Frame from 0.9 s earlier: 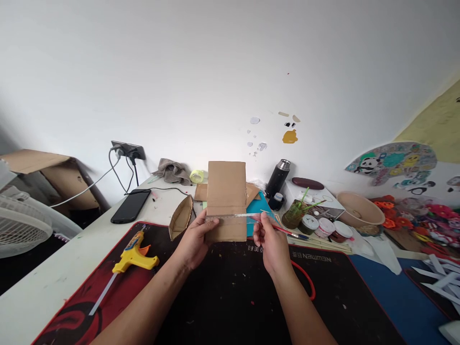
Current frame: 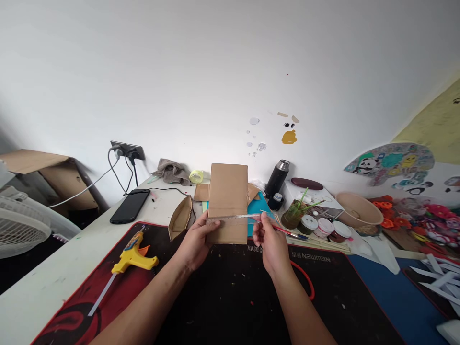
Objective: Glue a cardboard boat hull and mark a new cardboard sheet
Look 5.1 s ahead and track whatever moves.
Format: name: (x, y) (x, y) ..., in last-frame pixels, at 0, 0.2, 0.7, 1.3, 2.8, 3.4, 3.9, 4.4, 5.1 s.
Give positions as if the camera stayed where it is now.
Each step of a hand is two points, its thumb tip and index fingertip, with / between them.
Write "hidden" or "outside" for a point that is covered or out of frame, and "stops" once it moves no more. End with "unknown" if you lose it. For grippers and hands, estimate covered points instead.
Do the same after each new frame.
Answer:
rectangular cardboard sheet: (228, 203) (229, 204) (229, 204) (232, 205) (233, 236) (229, 258) stops
clear plastic ruler: (236, 218) (236, 217) (236, 218) (235, 218) (262, 209) (258, 209) (256, 211) (253, 215) (268, 208)
yellow hot glue gun: (134, 256) (134, 256) (134, 256) (134, 256) (134, 256) (134, 256) (138, 257) (149, 242) (169, 202)
left hand: (223, 221)/(219, 204) (222, 221)/(219, 205) (222, 221)/(218, 204) (226, 223)/(223, 207) (224, 245)/(223, 235) (205, 230)/(207, 216) (132, 256)/(149, 242) (146, 245)/(159, 247) (181, 218)/(188, 211)
right hand: (262, 210)/(255, 220) (261, 210)/(256, 220) (260, 210)/(255, 220) (259, 212)/(252, 219) (287, 204)/(278, 213) (286, 205)/(277, 212) (280, 208)/(273, 214) (270, 209)/(265, 217) (290, 202)/(281, 212)

